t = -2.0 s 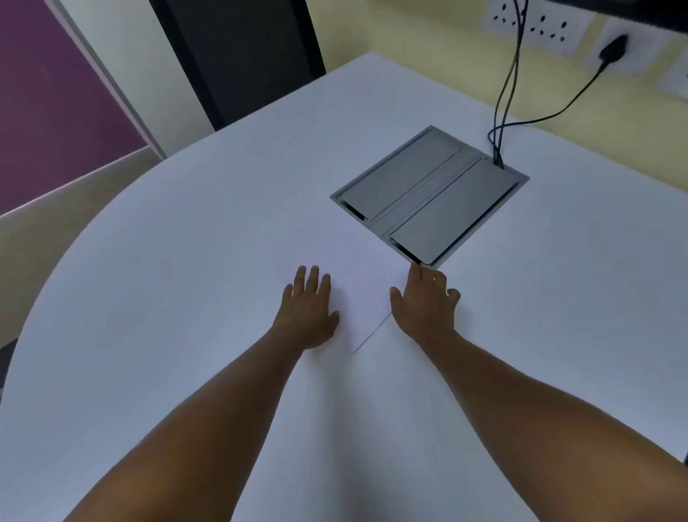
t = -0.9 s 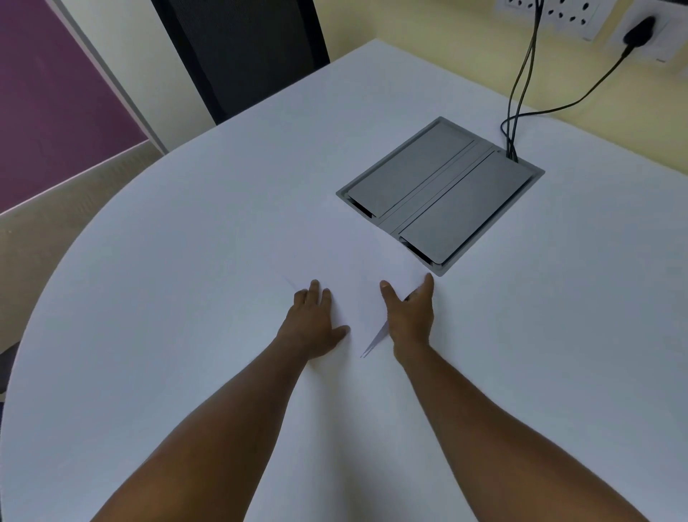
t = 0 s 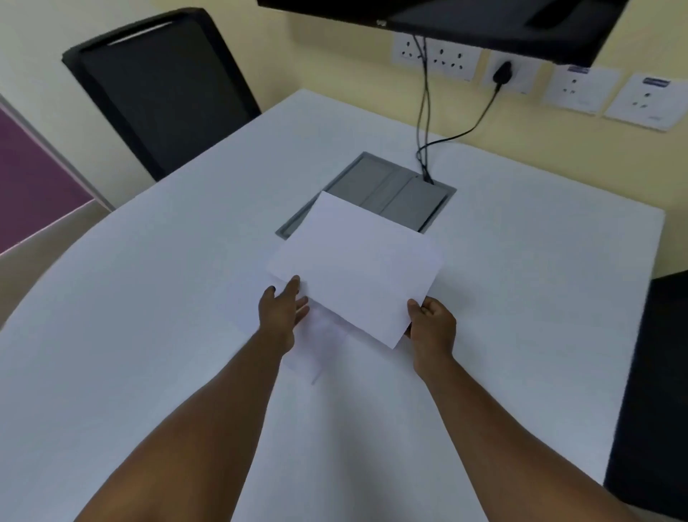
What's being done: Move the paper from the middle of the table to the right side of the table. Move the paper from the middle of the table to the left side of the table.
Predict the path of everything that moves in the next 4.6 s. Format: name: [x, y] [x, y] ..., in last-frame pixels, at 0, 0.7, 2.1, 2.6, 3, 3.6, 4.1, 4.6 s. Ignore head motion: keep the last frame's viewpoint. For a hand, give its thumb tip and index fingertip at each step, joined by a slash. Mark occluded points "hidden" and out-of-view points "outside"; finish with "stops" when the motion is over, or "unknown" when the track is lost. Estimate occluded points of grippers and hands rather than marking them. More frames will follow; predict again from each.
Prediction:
white paper sheet: [357, 265] [491, 284] [524, 313] stops
white paper sheet: [301, 339] [301, 339] [301, 339] [301, 339] [301, 339] [301, 339] [288, 310] [286, 305]
left hand: [300, 278]/[279, 288] [414, 283]/[414, 286] [450, 304]/[448, 313] [387, 301]/[389, 313] [309, 308]/[313, 323] [288, 343]/[264, 316] [287, 352]/[268, 331] [286, 353]/[268, 329]
right hand: [409, 303]/[405, 307] [563, 322]/[557, 325] [598, 358]/[596, 358] [549, 340]/[547, 341] [437, 322]/[436, 321] [340, 322]/[354, 302] [342, 318]/[358, 310] [327, 315]/[346, 313]

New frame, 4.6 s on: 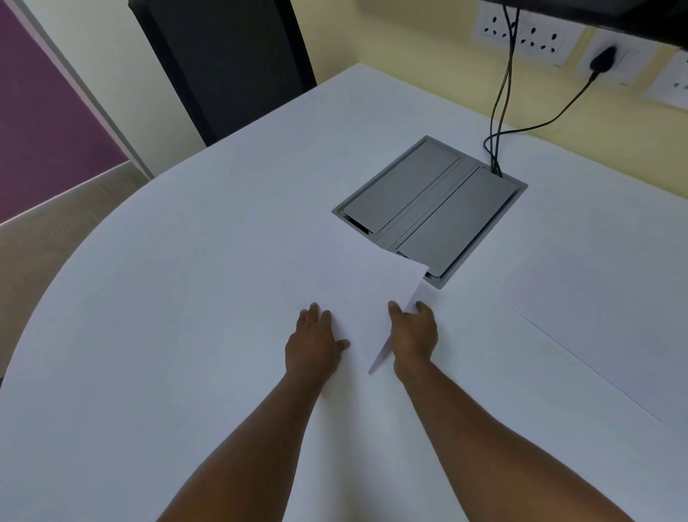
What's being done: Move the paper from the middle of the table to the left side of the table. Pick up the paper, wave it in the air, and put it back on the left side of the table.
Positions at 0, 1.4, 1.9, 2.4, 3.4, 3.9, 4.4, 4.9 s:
white paper sheet: [355, 288] [171, 371] [136, 429] [137, 438] [135, 444] stops
left hand: [345, 338]/[325, 311] [54, 406]/[55, 404] [10, 502]/[37, 493] [22, 503]/[34, 489] [86, 429]/[90, 415] [275, 350]/[273, 331] [364, 350]/[341, 320] [365, 350]/[344, 323]
right hand: [394, 304]/[410, 304] [245, 344]/[238, 346] [208, 371]/[211, 371] [222, 371]/[226, 362] [263, 343]/[262, 321] [357, 328]/[364, 295] [409, 312]/[429, 281] [406, 313]/[419, 287]

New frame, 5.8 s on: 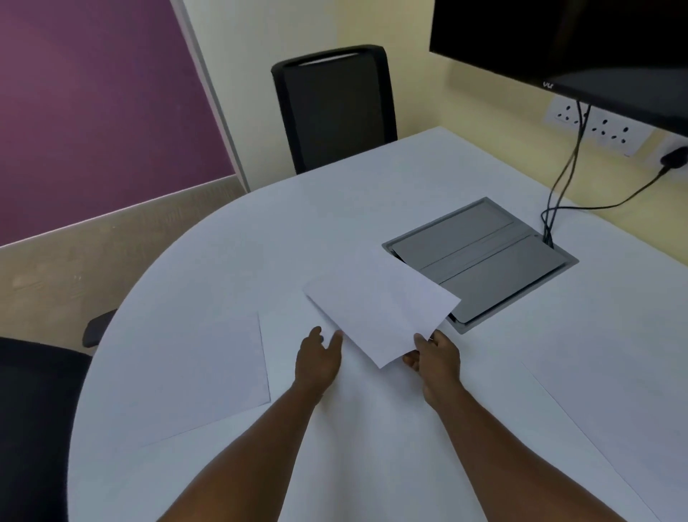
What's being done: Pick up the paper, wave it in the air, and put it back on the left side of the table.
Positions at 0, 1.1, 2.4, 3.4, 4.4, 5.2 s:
white paper sheet: [381, 305] outside outside outside outside outside
left hand: [340, 330]/[318, 328] outside unknown
right hand: [417, 340]/[411, 340] [16, 364]/[22, 360] outside outside outside outside

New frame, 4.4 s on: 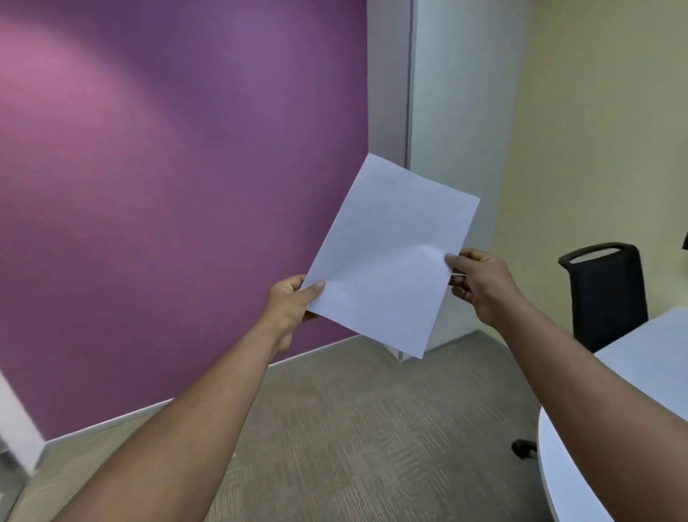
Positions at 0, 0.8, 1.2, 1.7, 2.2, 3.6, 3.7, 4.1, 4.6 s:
white paper sheet: [391, 254] [468, 216] [528, 210] [599, 210] [660, 234] outside outside outside outside
left hand: [322, 284]/[325, 282] [418, 229]/[414, 229] [479, 237]/[476, 239] [543, 226]/[540, 229] [599, 236]/[601, 240] [655, 336]/[655, 337] [653, 338]/[654, 340] [649, 341]/[649, 343] [646, 342]/[648, 341]
right hand: [446, 257]/[447, 259] [508, 230]/[506, 232] [562, 230]/[559, 232] [627, 233]/[625, 237] [683, 261]/[676, 263] outside outside outside outside

